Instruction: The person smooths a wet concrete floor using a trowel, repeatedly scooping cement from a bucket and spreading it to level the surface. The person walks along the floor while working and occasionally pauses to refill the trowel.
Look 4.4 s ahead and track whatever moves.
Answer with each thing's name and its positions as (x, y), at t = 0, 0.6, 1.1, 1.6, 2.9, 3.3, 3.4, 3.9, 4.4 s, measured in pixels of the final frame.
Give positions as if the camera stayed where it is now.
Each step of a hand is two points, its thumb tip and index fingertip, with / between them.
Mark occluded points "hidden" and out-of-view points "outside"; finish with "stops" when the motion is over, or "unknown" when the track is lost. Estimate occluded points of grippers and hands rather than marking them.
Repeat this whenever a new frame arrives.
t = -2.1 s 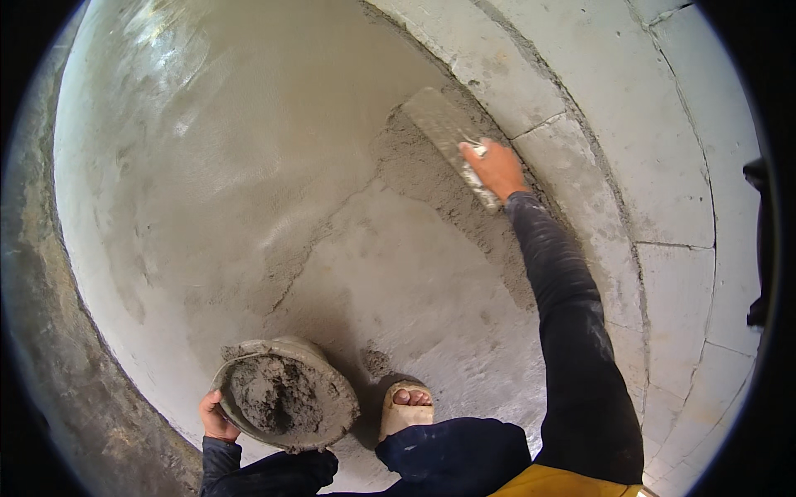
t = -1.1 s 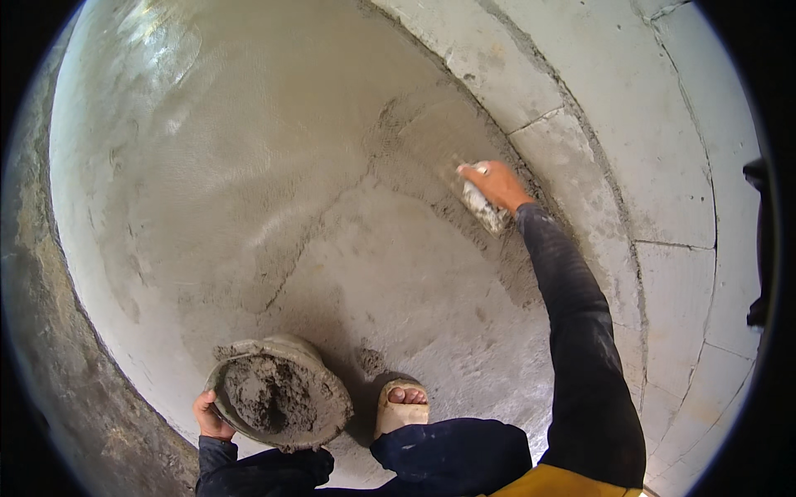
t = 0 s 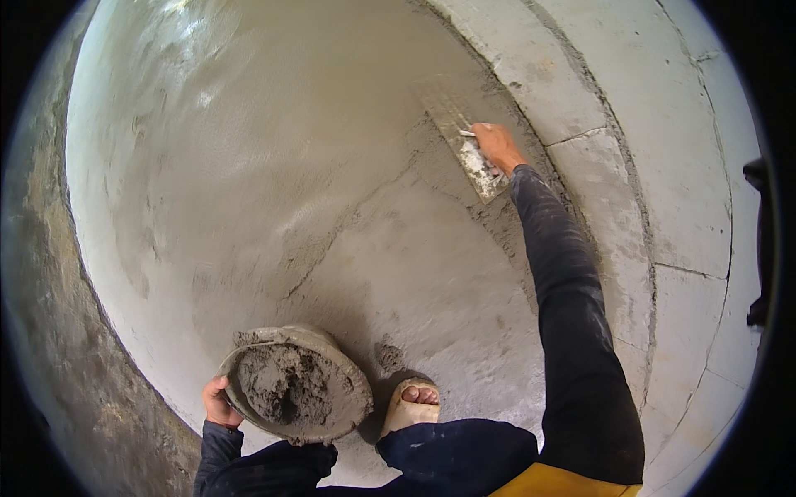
metal finishing trowel: (461, 139) (517, 220) (421, 292) (363, 376) (486, 249) (466, 234) (492, 234) (485, 276) (513, 341)
left hand: (223, 378)/(242, 359) (222, 374)/(241, 355) (229, 368)/(251, 351) (250, 375)/(265, 355) (201, 363)/(222, 340) (169, 347)/(178, 324) (168, 365)/(179, 343) (223, 317)/(226, 284) (418, 218)/(424, 201)
right hand: (476, 128)/(479, 147) (530, 218)/(527, 227) (430, 290)/(444, 296) (370, 404)/(397, 386) (461, 287)/(484, 270) (474, 247)/(494, 240) (489, 232)/(495, 236) (492, 290)/(506, 283) (511, 357)/(503, 359)

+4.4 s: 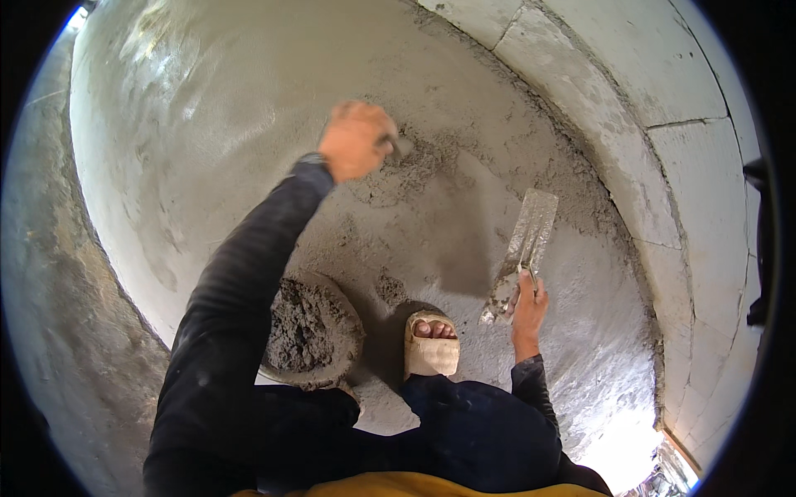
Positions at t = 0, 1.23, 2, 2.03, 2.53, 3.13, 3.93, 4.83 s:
metal finishing trowel: (522, 255) (394, 194) (470, 243) (469, 243) (386, 230) (361, 224) (334, 255) (368, 197)
bucket of wet cement: (306, 331) (306, 331) (306, 331) (306, 331) (306, 331) (287, 325) (260, 335) (256, 333)
small cement-covered lump of debris: (398, 147) (129, 243) hidden hidden hidden hidden hidden hidden
left hand: (382, 145)/(384, 130) (116, 252)/(122, 232) (354, 215)/(367, 163) (297, 199)/(306, 155) (203, 337)/(219, 311) (253, 348)/(246, 323) (241, 336)/(233, 306) (232, 352)/(229, 333)
right hand: (523, 271)/(518, 278) (390, 212)/(407, 211) (457, 275)/(471, 264) (455, 274)/(469, 262) (387, 249)/(404, 225) (370, 239)/(393, 235) (352, 283)/(371, 261) (384, 236)/(398, 219)

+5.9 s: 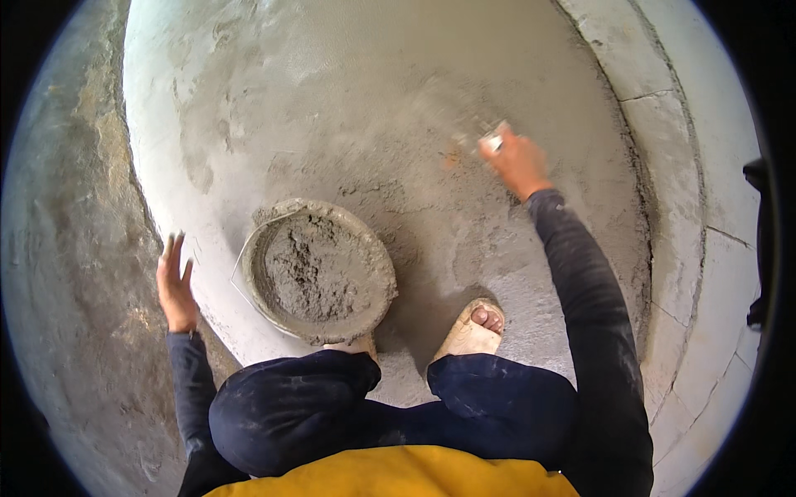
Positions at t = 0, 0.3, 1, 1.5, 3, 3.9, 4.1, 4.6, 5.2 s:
metal finishing trowel: (479, 132) (438, 180) (535, 109) (569, 95) (443, 220) (603, 95) (538, 96) (538, 97) (550, 84)
bucket of wet cement: (318, 272) (318, 272) (318, 272) (318, 272) (345, 259) (309, 261) (303, 268) (299, 277) (297, 277)
left hand: (160, 263)/(170, 237) (180, 280)/(189, 258) (170, 263)/(188, 244) unknown
right hand: (481, 145)/(501, 142) (452, 185)/(475, 170) (536, 114)/(539, 120) (572, 92)/(581, 94) (451, 275)/(464, 245) (589, 121)/(603, 122) (545, 114)/(561, 114) (552, 91)/(562, 96) (564, 81)/(573, 86)

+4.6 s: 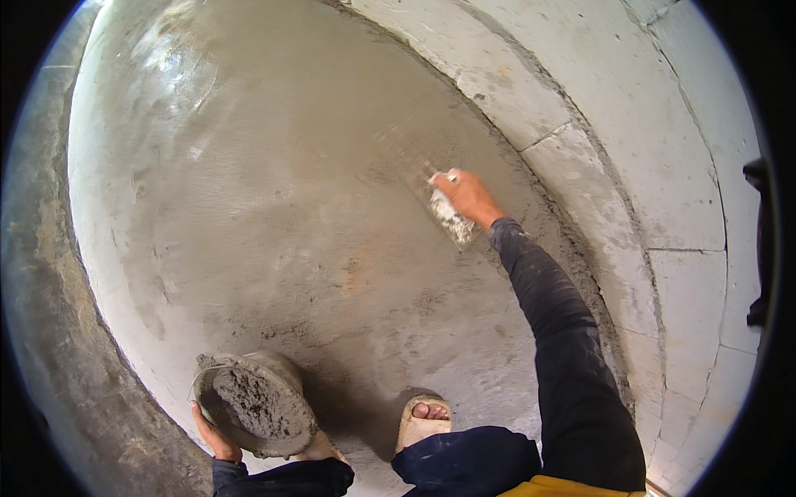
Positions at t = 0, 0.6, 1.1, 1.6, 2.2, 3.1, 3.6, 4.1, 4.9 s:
metal finishing trowel: (429, 184) (441, 160) (441, 171) (495, 172) (449, 143) (447, 165) (320, 299) (354, 313) (330, 323)
bucket of wet cement: (255, 405) (254, 405) (253, 405) (256, 404) (256, 404) (267, 391) (268, 386) (270, 381) (234, 396)
right hand: (440, 174)/(457, 169) (454, 155)/(469, 150) (443, 173)/(460, 167) (500, 169)/(512, 178) (456, 129)/(466, 147) (444, 154)/(461, 165) (325, 312)/(345, 296) (351, 316)/(373, 311) (335, 339)/(351, 319)

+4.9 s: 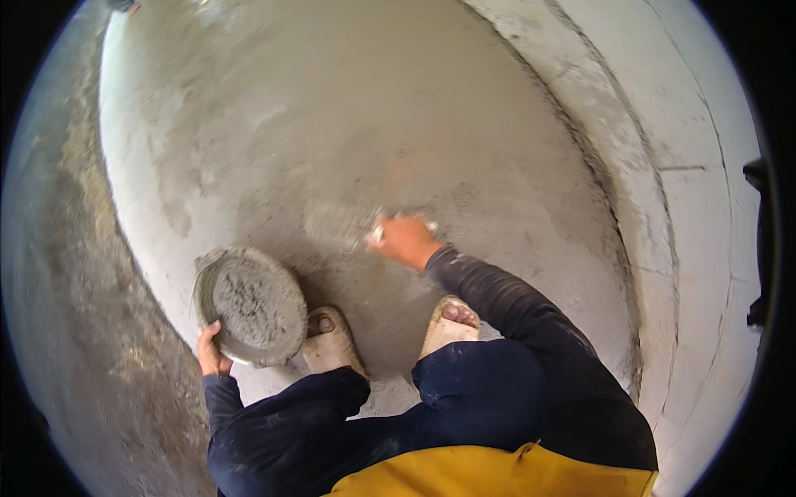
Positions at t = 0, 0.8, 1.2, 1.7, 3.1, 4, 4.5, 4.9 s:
metal finishing trowel: (367, 227) (340, 257) (343, 342) (347, 345) (588, 273) (576, 243) (583, 220) (594, 240)
bucket of wet cement: (251, 306) (273, 320) (267, 331) (280, 318) (229, 309) (226, 307) (220, 314) (217, 313)
left hand: (217, 324)/(216, 308) (236, 337)/(225, 312) (245, 336)/(235, 316) (232, 326)/(233, 310) (186, 310)/(196, 300) (184, 307)/(191, 295) (179, 312)/(186, 302) (174, 311)/(182, 304)
right hand: (371, 243)/(388, 228) (346, 300)/(354, 273) (330, 349)/(363, 337) (358, 357)/(379, 344) (593, 285)/(600, 288) (587, 251)/(590, 256) (594, 221)/(603, 229) (603, 245)/(616, 253)

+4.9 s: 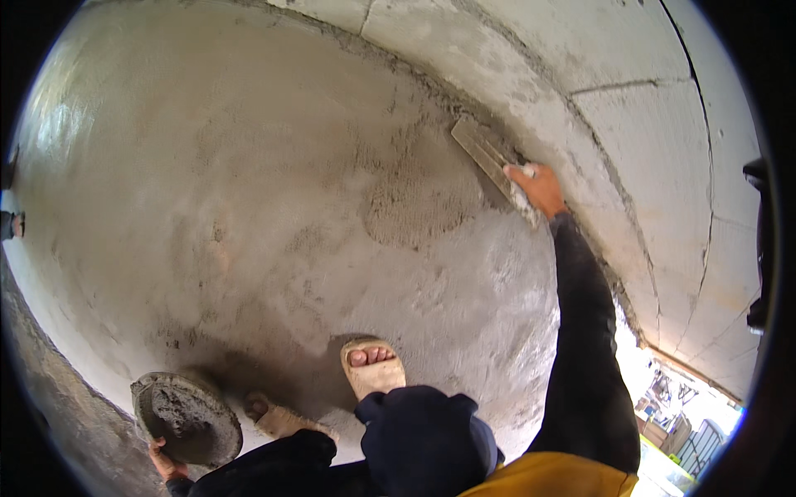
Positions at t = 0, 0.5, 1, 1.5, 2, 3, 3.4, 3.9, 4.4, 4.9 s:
metal finishing trowel: (496, 168) (503, 208) (539, 222) (550, 193) (555, 212) (399, 179) (440, 146) (379, 191) (473, 179) (406, 193)
bucket of wet cement: (187, 420) (184, 419) (185, 413) (183, 411) (182, 411) (185, 408) stops
left hand: (158, 440)/(160, 428) (156, 436)/(158, 424) (155, 432)/(157, 419) (153, 433)/(155, 420) (152, 434)/(154, 418) stops
right hand: (508, 171)/(532, 167) (521, 200)/(531, 208) (546, 230)/(561, 222) (540, 207)/(557, 207) (544, 219)/(557, 218) (416, 175)/(415, 186) (445, 146)/(463, 154) (386, 195)/(412, 193) (477, 191)/(499, 183) (418, 198)/(440, 184)

